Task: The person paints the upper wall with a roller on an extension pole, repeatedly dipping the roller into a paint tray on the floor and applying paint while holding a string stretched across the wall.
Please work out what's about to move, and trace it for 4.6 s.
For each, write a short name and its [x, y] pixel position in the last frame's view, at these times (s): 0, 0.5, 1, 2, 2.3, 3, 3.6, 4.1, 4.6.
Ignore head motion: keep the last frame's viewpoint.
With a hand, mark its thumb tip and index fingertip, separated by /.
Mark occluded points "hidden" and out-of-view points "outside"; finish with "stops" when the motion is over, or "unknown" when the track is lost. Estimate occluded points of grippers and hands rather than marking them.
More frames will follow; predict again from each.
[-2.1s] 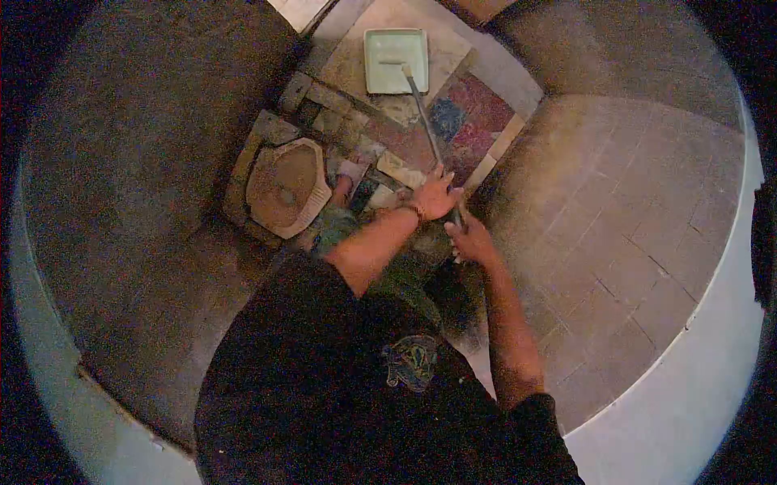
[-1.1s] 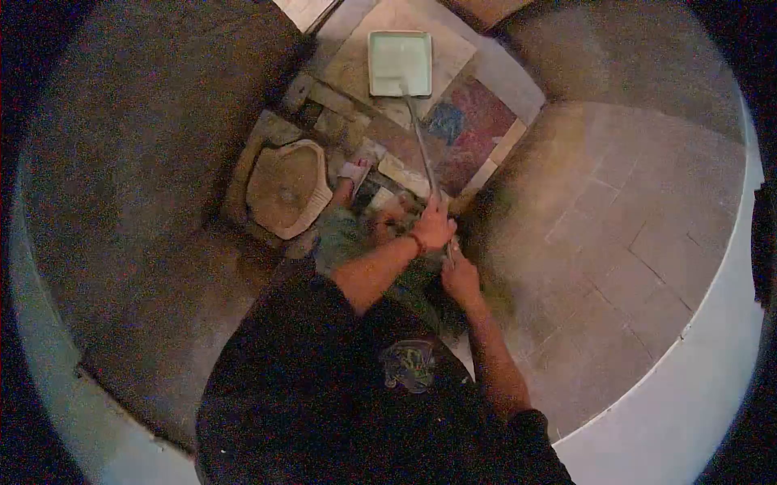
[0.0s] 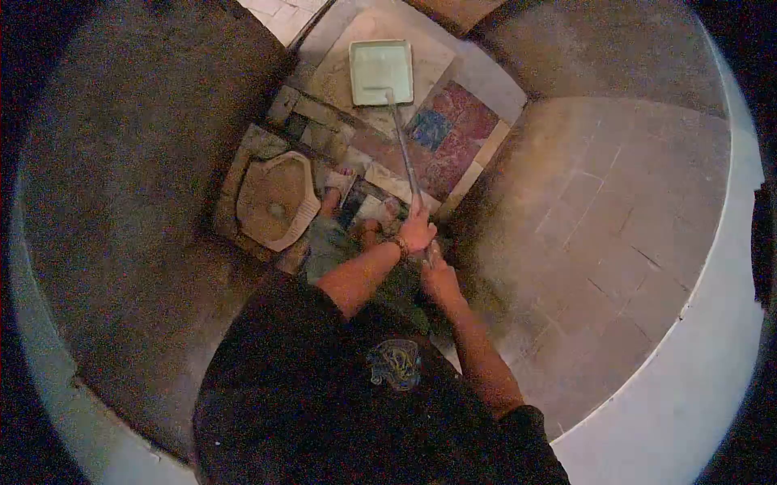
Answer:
paint roller on grey extension pole: [407, 164] [428, 200] [426, 158] hidden hidden hidden hidden hidden hidden
left hand: [433, 226]/[426, 203] [455, 216]/[450, 218] [458, 204]/[450, 209] unknown
right hand: [422, 261]/[432, 237] [467, 310]/[457, 309] [447, 358]/[450, 351] [520, 380]/[518, 372] [511, 477]/[511, 466] outside unknown

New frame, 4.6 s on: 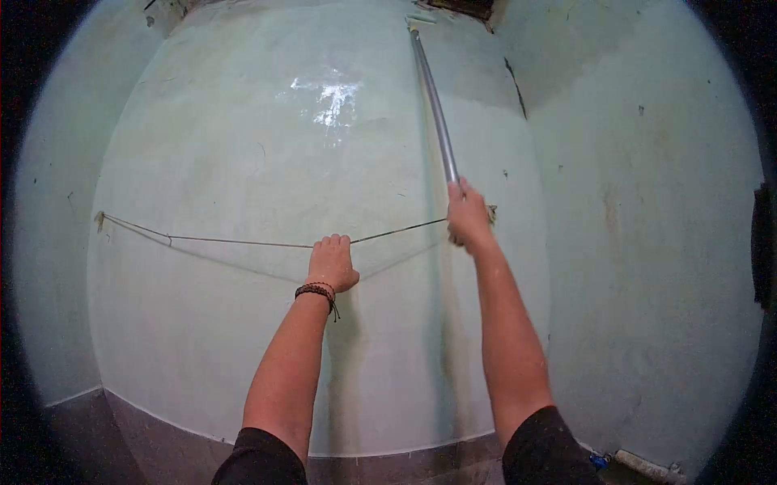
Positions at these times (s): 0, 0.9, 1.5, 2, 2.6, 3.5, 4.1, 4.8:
paint roller on grey extension pole: [438, 121] [476, 92] [463, 96] [427, 171] [420, 128] [443, 235] [446, 290] [472, 221]
right hand: [453, 182]/[458, 178] [497, 133]/[493, 143] [481, 136]/[478, 144] [429, 279]/[439, 270] [417, 198]/[428, 199] [446, 389]/[457, 379] [446, 467]/[456, 458] [491, 379]/[494, 380]

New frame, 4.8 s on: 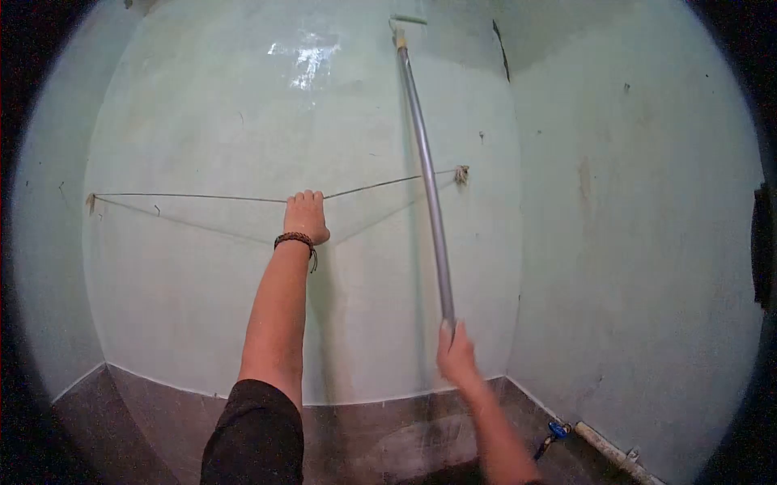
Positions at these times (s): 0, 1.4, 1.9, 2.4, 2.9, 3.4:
paint roller on grey extension pole: [429, 179] [392, 161] [423, 230] [496, 229] [502, 232] [490, 158]
right hand: [443, 326]/[448, 328] [391, 284]/[402, 287] [424, 427]/[434, 425] [494, 425]/[492, 419] [513, 396]/[526, 370] [513, 272]/[526, 249]

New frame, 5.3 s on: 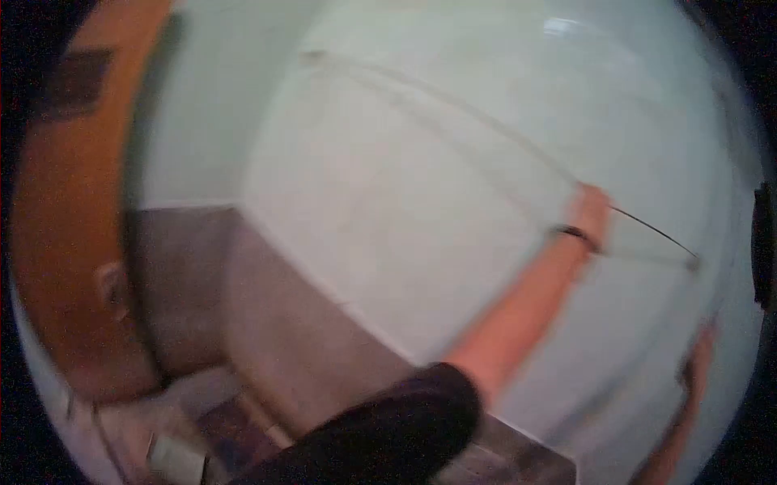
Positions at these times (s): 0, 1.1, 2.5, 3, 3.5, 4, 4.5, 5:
paint roller on grey extension pole: [726, 236] [717, 238] [745, 169] [741, 266] [736, 273] [726, 288] [696, 349] [676, 369]
thin dark string: [546, 158] [550, 192] [552, 202] stops
left hand: [593, 222]/[594, 200] [576, 225]/[585, 216] [575, 252]/[583, 231] [577, 253]/[584, 230] [574, 255]/[584, 231] [576, 249]/[584, 231] [574, 253]/[585, 232] [575, 255]/[585, 231]
right hand: [677, 286]/[683, 275] [683, 311]/[696, 302] [730, 250]/[747, 227] [682, 406]/[715, 372] [683, 387]/[716, 356] [661, 400]/[699, 371] [575, 480]/[618, 467] outside

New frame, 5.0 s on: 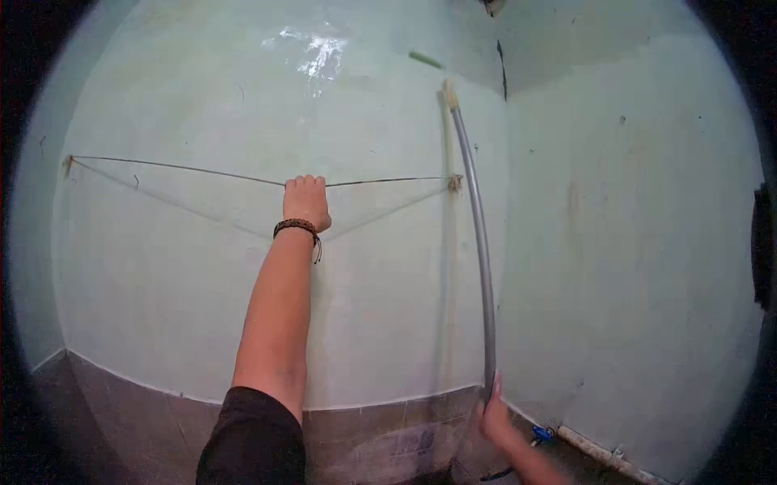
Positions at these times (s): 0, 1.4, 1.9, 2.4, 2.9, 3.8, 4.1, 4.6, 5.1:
paint roller on grey extension pole: [481, 236] [383, 188] [120, 374] [105, 403] hidden outside hidden hidden hidden
thin dark string: [277, 183] [180, 182] stops
left hand: [315, 212]/[314, 190] [320, 256]/[313, 236] outside [240, 484]/outside outside outside outside outside outside
right hand: [483, 395]/[506, 360] [376, 413]/[381, 417] outside outside outside outside outside outside outside

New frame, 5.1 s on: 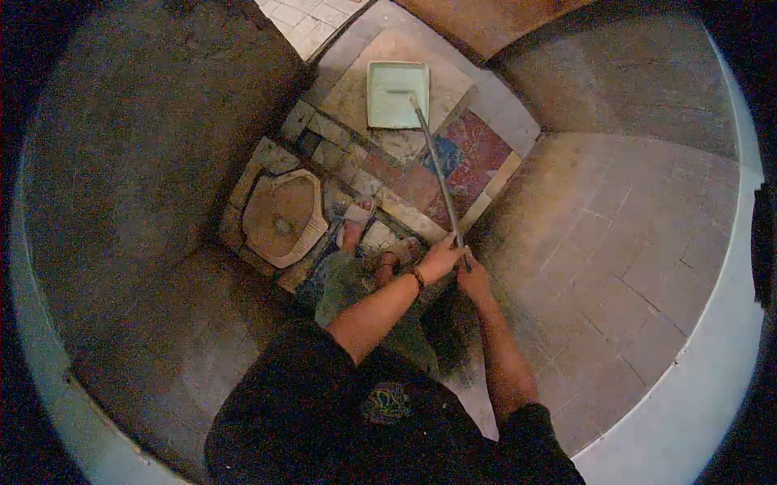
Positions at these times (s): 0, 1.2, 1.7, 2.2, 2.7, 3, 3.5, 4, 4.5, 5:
paint roller on grey extension pole: [442, 182] [452, 178] [450, 190] [448, 191] [506, 218] [678, 203] hidden hidden hidden hidden
left hand: [467, 249]/[456, 231] [477, 245]/[469, 228] [463, 262]/[461, 241] [455, 253]/[456, 229] [523, 248]/[513, 234] [624, 426]/[634, 396] unknown
right hand: [458, 264]/[466, 247] [468, 254]/[476, 239] [463, 272]/[472, 254] [456, 281]/[468, 268] [468, 404]/[475, 404] [440, 372]/[445, 369] outside/[507, 481] outside unknown

